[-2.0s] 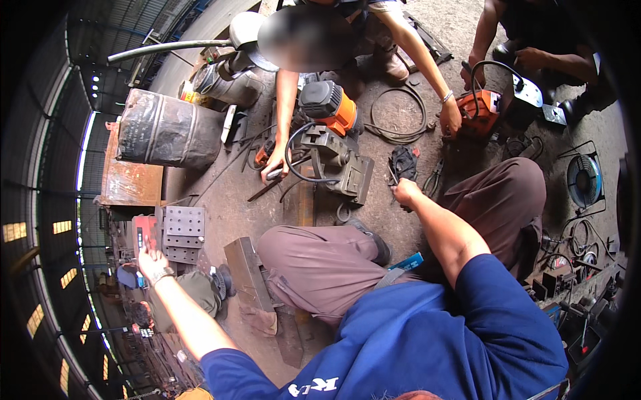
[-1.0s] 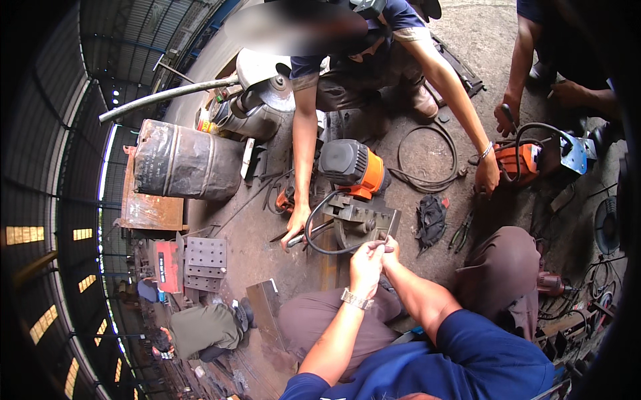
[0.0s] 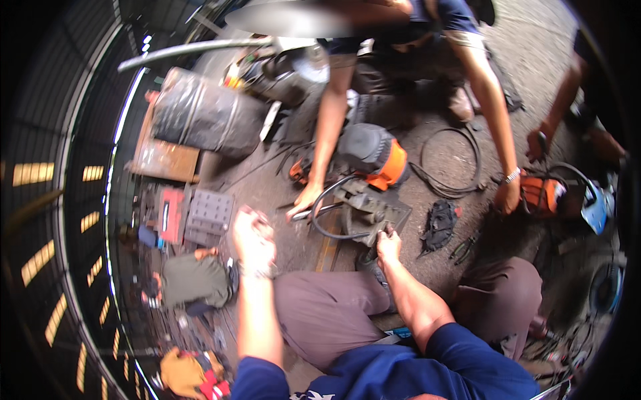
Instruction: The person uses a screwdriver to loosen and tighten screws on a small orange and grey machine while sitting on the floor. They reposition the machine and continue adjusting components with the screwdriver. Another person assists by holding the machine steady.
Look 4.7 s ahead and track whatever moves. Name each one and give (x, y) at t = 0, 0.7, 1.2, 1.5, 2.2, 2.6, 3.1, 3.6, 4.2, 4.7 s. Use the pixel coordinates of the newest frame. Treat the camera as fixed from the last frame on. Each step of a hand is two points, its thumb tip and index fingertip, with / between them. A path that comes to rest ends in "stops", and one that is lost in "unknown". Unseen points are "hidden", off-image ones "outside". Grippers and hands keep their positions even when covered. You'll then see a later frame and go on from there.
green-handled screwdriver: (389, 232) (390, 246) (391, 242) (392, 240) (391, 244) (418, 252) (430, 251) (424, 258) (411, 269) (399, 259)
left hand: (255, 216)/(252, 203) (170, 265)/(156, 264) (156, 261)/(152, 261) (168, 308)/(170, 305) (275, 297)/(271, 288) (405, 245)/(406, 246) (410, 225)/(412, 229) (404, 241)/(403, 247) (395, 241)/(401, 247) (377, 242)/(386, 242)
right hand: (380, 232)/(387, 224) (384, 235)/(388, 220) (391, 232)/(394, 223) (385, 235)/(388, 223) (387, 237)/(392, 225) (410, 255)/(417, 249) (434, 268)/(432, 246) (431, 273)/(424, 254) (408, 278)/(407, 267) (398, 272)/(399, 256)

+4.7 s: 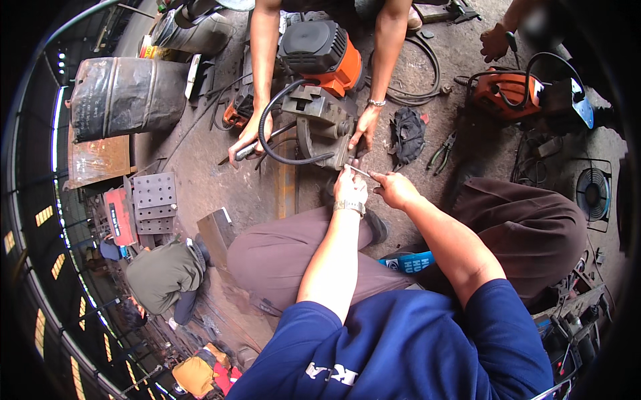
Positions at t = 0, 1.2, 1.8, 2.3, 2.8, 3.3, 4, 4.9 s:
green-handled screwdriver: (374, 177) (373, 172) (374, 168) (375, 177) (388, 175) (388, 171) (391, 172) (384, 175)
right hand: (377, 192)/(373, 173) (381, 186)/(372, 168) (382, 184)/(373, 166) (377, 187)/(371, 170) (400, 180)/(402, 177) (406, 173)/(404, 171) (411, 172)/(408, 173) (406, 173)/(402, 178)

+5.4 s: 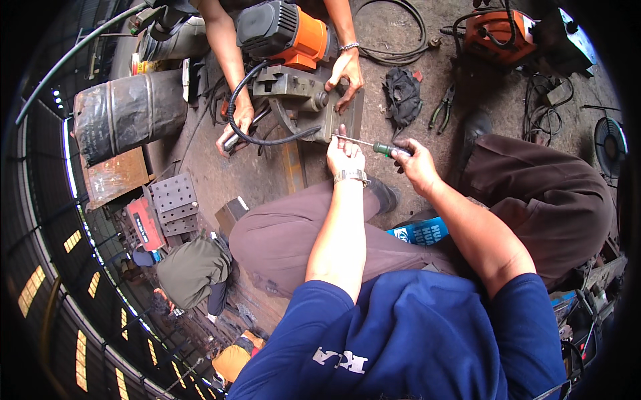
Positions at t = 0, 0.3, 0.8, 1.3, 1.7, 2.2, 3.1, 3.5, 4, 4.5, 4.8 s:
green-handled screwdriver: (377, 147) (375, 149) (376, 137) (375, 141) (374, 143) (378, 143) (383, 145) (382, 140) (382, 135) (383, 138) (385, 133)
left hand: (331, 135)/(338, 130) (331, 136)/(335, 133) (330, 135)/(338, 128) (330, 134)/(339, 130) (333, 136)/(339, 134) (347, 131)/(353, 133) (351, 127)/(359, 133) (349, 129)/(357, 130) (348, 130)/(358, 129) (346, 128)/(356, 128) (344, 127)/(352, 125)
right hand: (393, 152)/(393, 144) (391, 155)/(391, 148) (394, 145)/(396, 135) (393, 138)/(396, 146) (394, 141)/(394, 145) (403, 149)/(402, 141) (407, 137)/(406, 150) (405, 134)/(403, 145) (405, 131)/(403, 134) (407, 135)/(407, 144) (399, 135)/(402, 137)

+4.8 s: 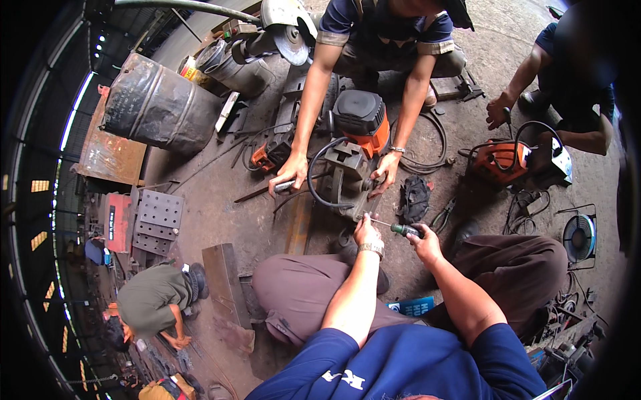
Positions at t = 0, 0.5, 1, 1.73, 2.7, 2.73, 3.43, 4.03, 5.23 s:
green-handled screwdriver: (395, 227) (382, 233) (425, 213) (415, 220) (397, 228) (396, 228) (392, 230) (393, 230) (393, 223)
left hand: (361, 215)/(368, 215) (359, 224)/(368, 228) (383, 232)/(382, 228) (373, 210)/(375, 210) (368, 215)/(372, 213) (368, 214)/(371, 213) (366, 212)/(368, 211) stops
right hand: (406, 230)/(406, 233) (395, 234)/(400, 229) (422, 215)/(432, 210) (420, 217)/(423, 225) (404, 231)/(405, 231) (402, 231)/(403, 230) (399, 229)/(397, 235) (399, 229)/(397, 235) (397, 226)/(400, 223)

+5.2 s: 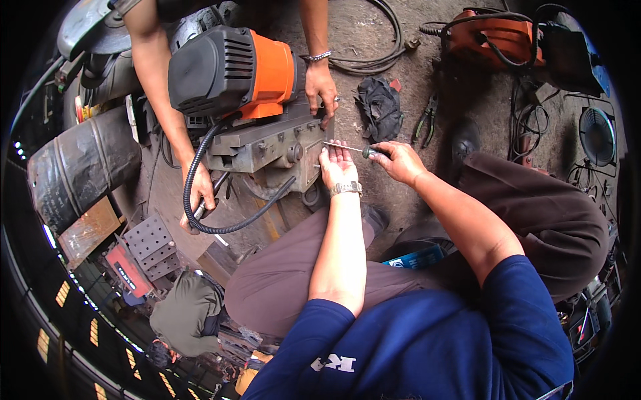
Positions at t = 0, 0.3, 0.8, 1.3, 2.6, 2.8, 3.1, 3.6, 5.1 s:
left hand: (323, 148)/(327, 144) (322, 146)/(327, 142) (325, 147)/(329, 142) (323, 145)/(328, 141) (327, 143)/(330, 138) (328, 141)/(331, 137) stops
right hand: (373, 157)/(376, 147) (371, 155)/(375, 148) (372, 146)/(377, 137) (379, 144)/(381, 133) (374, 145)/(377, 150) (382, 142)/(381, 146) (395, 140)/(390, 153) (399, 134)/(398, 147) (392, 141)/(391, 147)

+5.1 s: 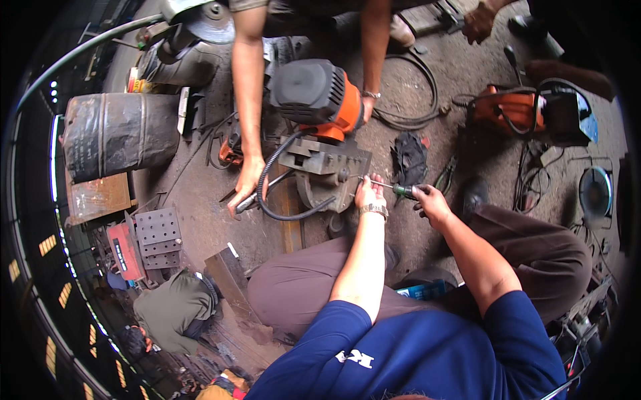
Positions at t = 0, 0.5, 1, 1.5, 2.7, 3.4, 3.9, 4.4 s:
green-handled screwdriver: (396, 189) (398, 187) (397, 190) (397, 185) (411, 193) (443, 190) (445, 221) (460, 230)
left hand: (365, 176)/(368, 174) (367, 175)/(370, 172) (364, 176)/(367, 172) (350, 217)/(355, 213) (291, 173)/(307, 174) (337, 191)/(303, 193) (333, 168)/(316, 200) (333, 170)/(321, 204)
right hand: (417, 188)/(415, 193) (422, 180)/(420, 188) (419, 187)/(415, 194) (404, 193)/(404, 179) (400, 194)/(413, 196) (452, 234)/(464, 205) (453, 234)/(460, 180) (467, 243)/(472, 209)

